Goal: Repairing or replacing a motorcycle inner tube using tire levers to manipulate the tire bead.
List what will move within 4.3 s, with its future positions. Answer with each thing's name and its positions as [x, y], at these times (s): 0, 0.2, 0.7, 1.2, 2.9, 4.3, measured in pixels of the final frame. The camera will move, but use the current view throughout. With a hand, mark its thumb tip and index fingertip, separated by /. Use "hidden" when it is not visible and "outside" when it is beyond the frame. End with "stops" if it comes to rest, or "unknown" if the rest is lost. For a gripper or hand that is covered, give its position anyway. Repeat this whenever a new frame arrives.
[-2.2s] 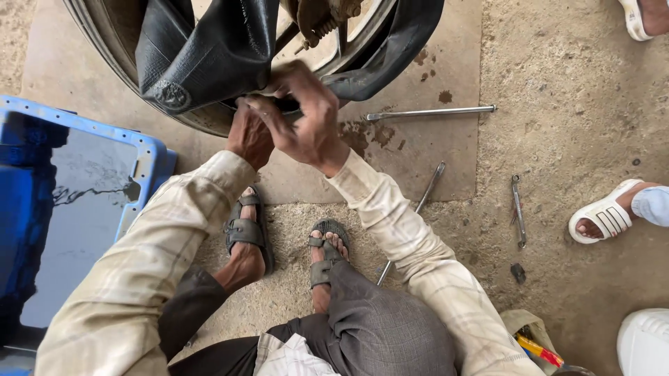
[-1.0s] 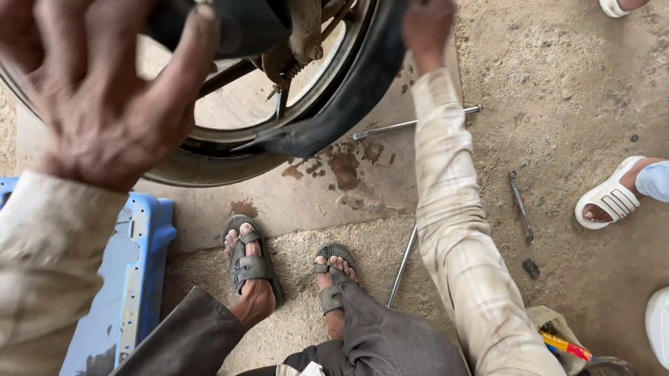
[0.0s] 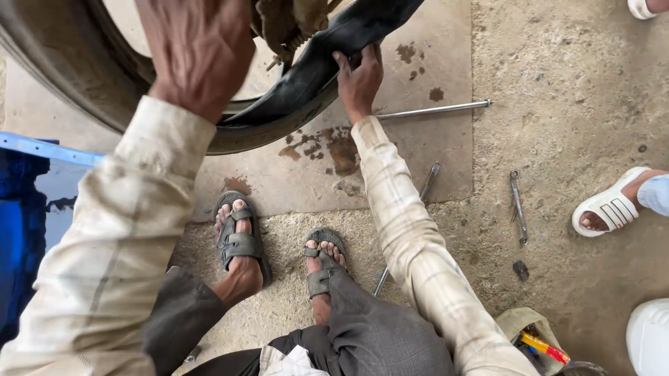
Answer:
black rubber inner tube: [319, 63] [340, 48] [333, 62] [364, 60] [395, 54] [350, 57]
motorcycle wheel with tire: [219, 37] [219, 37] [206, 44] [213, 35] [204, 20] [155, 69]
right hand: [334, 51]/[352, 39] [336, 58]/[356, 60] [306, 117]/[300, 90] [300, 117]/[302, 115] unknown

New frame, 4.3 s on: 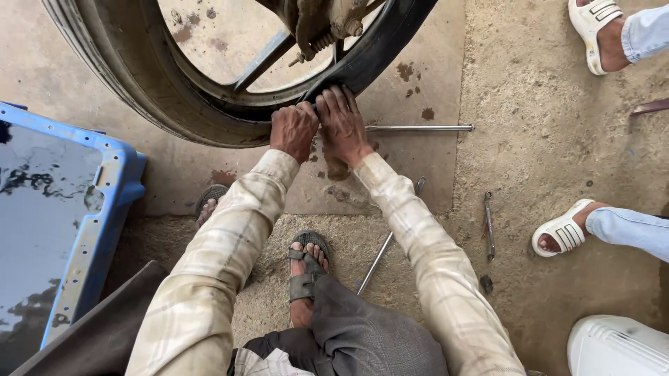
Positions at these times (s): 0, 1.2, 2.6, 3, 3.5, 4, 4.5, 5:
black rubber inner tube: [366, 57] [355, 59] [353, 35] [355, 40] [353, 60] [339, 54] [353, 59] [348, 57]
motorcycle wheel with tire: [240, 37] [238, 12] [288, 5] [308, 2] [329, 10] outside [353, 1] [335, 13]
left hand: [300, 126]/[299, 115] [224, 125]/[222, 115] [312, 160]/[296, 134] [301, 140]/[296, 115] [259, 137]/[258, 132] [258, 116]/[249, 87] [296, 116]/[282, 101] [281, 125]/[275, 105]
right hand: [322, 118]/[318, 96] [302, 105]/[302, 96] [302, 115]/[294, 105] [300, 115]/[300, 113] [279, 138]/[279, 121] [308, 124]/[320, 97] [307, 119]/[307, 96] [280, 161]/[288, 112]

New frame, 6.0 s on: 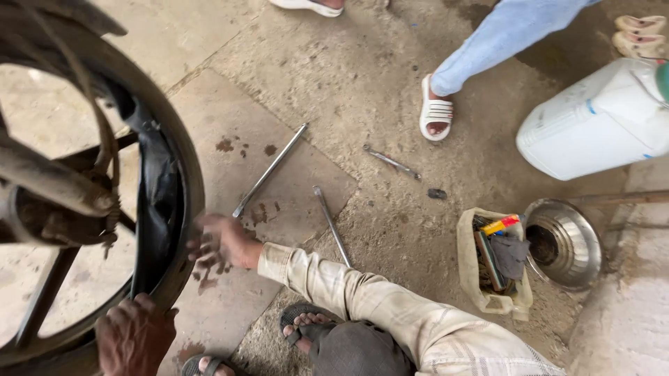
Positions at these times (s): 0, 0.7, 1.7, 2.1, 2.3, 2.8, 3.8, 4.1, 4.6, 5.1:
black rubber inner tube: [155, 204] [165, 213] [163, 204] [168, 199] [162, 188] [142, 260] [179, 260] [163, 261] [161, 264] [160, 274]
motorcycle wheel with tire: [63, 198] [93, 205] [74, 210] [80, 211] [71, 201] [4, 224] [64, 267] [57, 266] [63, 264] [56, 267]
left hand: [169, 326]/[130, 321] [152, 330]/[105, 320] [149, 328]/[133, 323] [148, 319]/[142, 325] [156, 329]/[144, 322] [69, 363]/[70, 359] [243, 228]/[232, 235] [233, 225]/[222, 237] [231, 238]/[222, 251] [225, 242]/[216, 249]
right hand: [182, 248]/[181, 234] [157, 287]/[162, 256] [167, 325]/[135, 300] [160, 319]/[141, 309] [156, 321]/[133, 308] [181, 290]/[161, 255] [194, 227]/[186, 223] [181, 224]/[185, 216] [185, 219]/[170, 207] [186, 222]/[173, 214]

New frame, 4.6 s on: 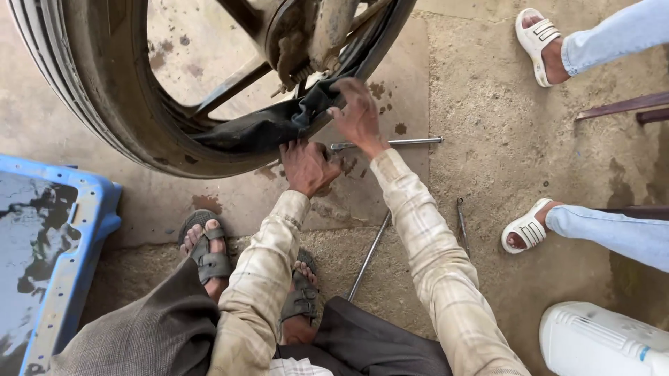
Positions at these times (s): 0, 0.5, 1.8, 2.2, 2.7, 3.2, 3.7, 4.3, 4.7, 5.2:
black rubber inner tube: [277, 123] [274, 131] [256, 131] [268, 140] [269, 141] [288, 135] [286, 134] hidden hidden hidden
motorcycle wheel with tire: [225, 47] [223, 45] [288, 42] [308, 54] [305, 40] [297, 46] [298, 26] [273, 14] [225, 8] outside
left hand: [342, 161]/[322, 161] [343, 162]/[324, 157] [348, 170]/[324, 151] [341, 184]/[326, 169] [348, 177]/[329, 161] [287, 163]/[284, 133] [279, 154]/[277, 133] [289, 178]/[270, 138] [257, 149]/[249, 140] [300, 137]/[300, 120]
right hand: [327, 112]/[329, 92] [330, 116]/[331, 101] [303, 115]/[310, 97] [314, 149]/[320, 125] [302, 128]/[303, 121] [305, 132]/[301, 133] [313, 129]/[309, 128] [295, 136]/[289, 126] [291, 127]/[286, 120] [311, 129]/[308, 121]

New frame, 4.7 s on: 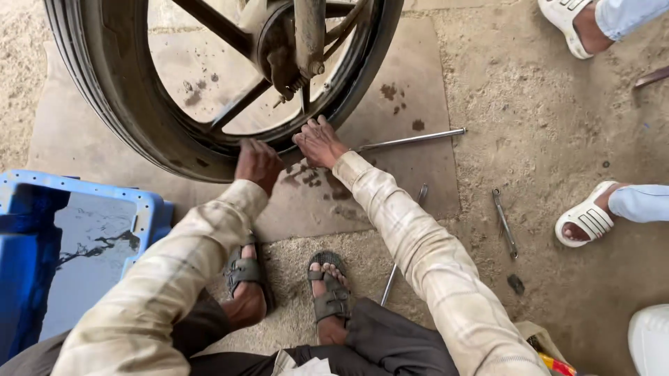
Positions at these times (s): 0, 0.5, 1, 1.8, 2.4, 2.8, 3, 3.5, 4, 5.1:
motorcycle wheel with tire: [235, 52] [240, 35] [255, 43] [247, 46] [256, 40] [243, 43] [256, 38] [239, 59] [264, 51] [222, 57]
long steel tire lever: [411, 140] [411, 140] [411, 140] [411, 140] [411, 140] [411, 140] [411, 140] [411, 140] [411, 140] [399, 151]
left hand: [269, 162]/[262, 155] [311, 150]/[309, 135] [330, 156]/[312, 132] [328, 147]/[325, 125] [294, 163]/[295, 144] [358, 136]/[348, 106] [349, 153]/[330, 125] [113, 57]/outside [181, 118]/[118, 81] [279, 149]/[276, 125]
right hand: [304, 142]/[299, 137] [320, 141]/[316, 134] [348, 109]/[352, 108] [340, 116]/[336, 109] [334, 127]/[328, 113] [363, 125]/[351, 101] [357, 129]/[356, 96] [200, 114]/[184, 52] [203, 131]/[175, 71] [410, 153]/[405, 141]

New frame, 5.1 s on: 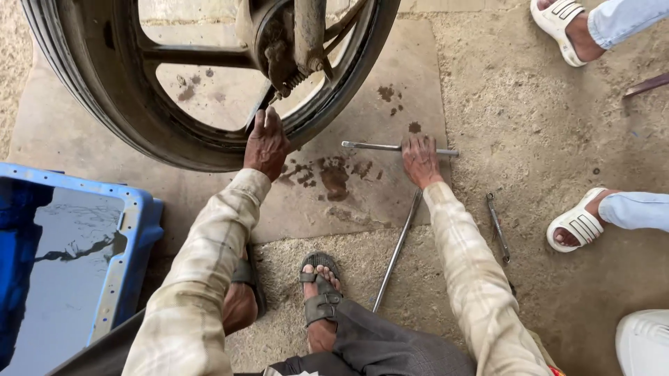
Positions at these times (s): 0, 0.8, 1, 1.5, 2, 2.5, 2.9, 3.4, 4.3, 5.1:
motorcycle wheel with tire: [225, 47] [225, 46] [228, 47] [240, 44] [230, 50] [231, 42] [229, 45] [237, 37] [267, 33] [272, 27]
long steel tire lever: [399, 148] [383, 185] [384, 196] [384, 196] [384, 196] [388, 194] [388, 197] [353, 169] [264, 118] [174, 195]
left hand: [279, 142]/[277, 118] [326, 151]/[310, 111] [335, 150]/[311, 115] [325, 138]/[315, 123] [335, 142]/[313, 135] [285, 142]/[279, 115] [283, 147]/[279, 120] [253, 157]/[218, 143] [167, 39]/outside [181, 113]/[83, 26]
right hand: [410, 151]/[406, 139] [390, 178]/[395, 173] [354, 116]/[344, 92] [343, 96]/[348, 95] [403, 170]/[440, 128] [413, 224]/[429, 210] [414, 235]/[418, 230] [382, 208]/[377, 215] [326, 133]/[332, 138] [167, 285]/[163, 273]

